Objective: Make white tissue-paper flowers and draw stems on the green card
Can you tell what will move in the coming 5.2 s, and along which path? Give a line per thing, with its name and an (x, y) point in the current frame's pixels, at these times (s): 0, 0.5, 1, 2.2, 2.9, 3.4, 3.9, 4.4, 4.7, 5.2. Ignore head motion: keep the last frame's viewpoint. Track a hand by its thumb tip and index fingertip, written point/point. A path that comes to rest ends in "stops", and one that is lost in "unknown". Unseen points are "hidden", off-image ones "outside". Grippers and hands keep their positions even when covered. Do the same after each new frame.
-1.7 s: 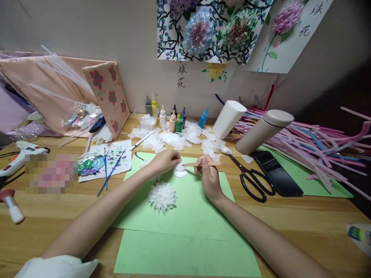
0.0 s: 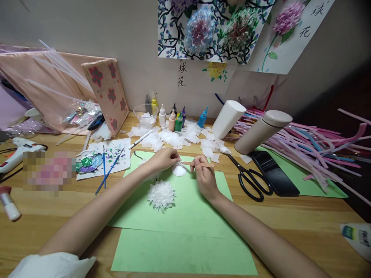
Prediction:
right hand: (196, 159)/(193, 170) (194, 159)/(192, 169) (197, 159)/(193, 168) (203, 162)/(198, 166) (201, 160)/(197, 164) (198, 160)/(194, 166) (197, 160)/(193, 165) (198, 160)/(193, 164) (199, 160)/(195, 164) (205, 158)/(201, 162)

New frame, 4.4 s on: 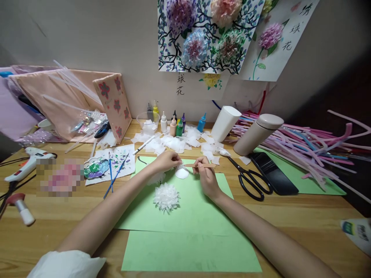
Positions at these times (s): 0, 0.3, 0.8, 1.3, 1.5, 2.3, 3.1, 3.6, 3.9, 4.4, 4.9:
right hand: (199, 162)/(195, 166) (201, 161)/(197, 165) (206, 160)/(202, 163) (206, 160)/(203, 163) (206, 159)/(203, 163) (200, 160)/(196, 164) (200, 159)/(196, 164) (200, 159)/(196, 164) (199, 159)/(195, 165) (198, 159)/(195, 165) (194, 161)/(193, 170)

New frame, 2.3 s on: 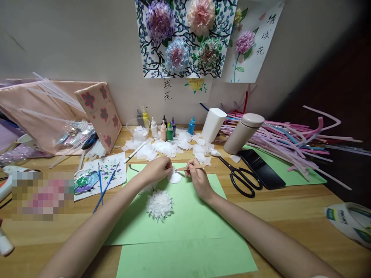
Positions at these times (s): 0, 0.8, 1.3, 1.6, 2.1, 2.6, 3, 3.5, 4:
wooden craft stick: (190, 168) (189, 167) (188, 167) (189, 167) (189, 167) (187, 168) (190, 172) (183, 176) (184, 174)
right hand: (190, 163)/(187, 168) (190, 163)/(187, 168) (190, 163)/(187, 168) (190, 163)/(187, 169) (189, 163)/(186, 170) (185, 165)/(184, 174) (188, 169)/(186, 179) (180, 176)/(180, 183) (182, 173)/(180, 181)

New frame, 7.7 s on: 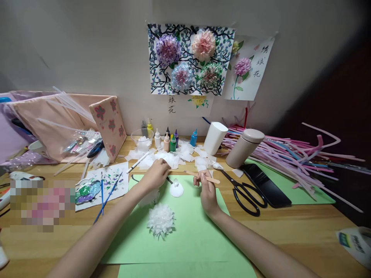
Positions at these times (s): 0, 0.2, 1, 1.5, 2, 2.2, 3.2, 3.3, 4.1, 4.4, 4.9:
wooden craft stick: (203, 177) (202, 177) (203, 178) (202, 177) (197, 187) (190, 189) (183, 188) (183, 192) (184, 190) (182, 187) (185, 196)
white tissue paper piece: hidden hidden (169, 163) (168, 161) (167, 181) (165, 178) (168, 187) (166, 186) (171, 187) (175, 184) (174, 184)
left hand: (171, 169)/(172, 172) (169, 170)/(171, 172) (170, 170)/(172, 169) (167, 158)/(164, 155) (169, 176)/(169, 172) (166, 173)/(167, 169) (166, 180)/(170, 179) (165, 180)/(169, 179) (169, 180)/(172, 179) (173, 178)/(175, 177) (173, 178)/(175, 178)
right hand: (202, 174)/(198, 182) (202, 174)/(198, 181) (202, 174)/(198, 181) (201, 174)/(197, 181) (196, 183)/(194, 194) (191, 185)/(191, 197) (185, 191)/(184, 198) (186, 194)/(185, 201) (184, 190)/(182, 196) (186, 191)/(184, 197) (184, 195)/(182, 202)

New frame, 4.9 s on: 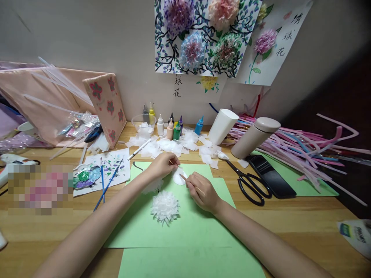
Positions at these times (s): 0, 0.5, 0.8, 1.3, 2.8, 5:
wooden craft stick: (191, 185) (187, 178) (190, 176) (194, 176) (193, 175) (191, 173)
right hand: (190, 183)/(187, 190) (188, 179)/(185, 185) (190, 174)/(189, 184) (191, 176)/(189, 184) (191, 175)/(187, 183) (201, 173)/(194, 183)

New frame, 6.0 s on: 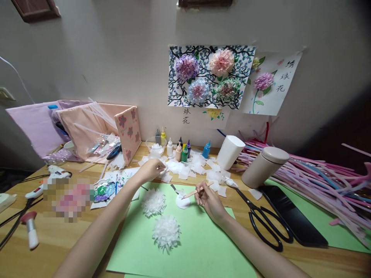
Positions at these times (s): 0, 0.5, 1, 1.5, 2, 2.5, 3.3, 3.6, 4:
wooden craft stick: (196, 191) (187, 202) (189, 205) (190, 202) (192, 204) (192, 210) (190, 202) (189, 200) (189, 199)
white tissue paper piece: (165, 168) (165, 167) (168, 176) (179, 199) (182, 199) (182, 198) (181, 195) stops
left hand: (165, 168)/(167, 170) (166, 164)/(170, 163) (170, 172)/(175, 172) (179, 197)/(183, 197) (181, 192)/(185, 195) (180, 191)/(185, 194) (178, 192)/(182, 193) (179, 190)/(184, 187) (180, 189)/(185, 185)
right hand: (205, 180)/(199, 191) (192, 205)/(191, 215) (188, 208)/(186, 215) (190, 204)/(188, 210) (192, 205)/(190, 211) (190, 210)/(188, 216) (190, 202)/(188, 210) stops

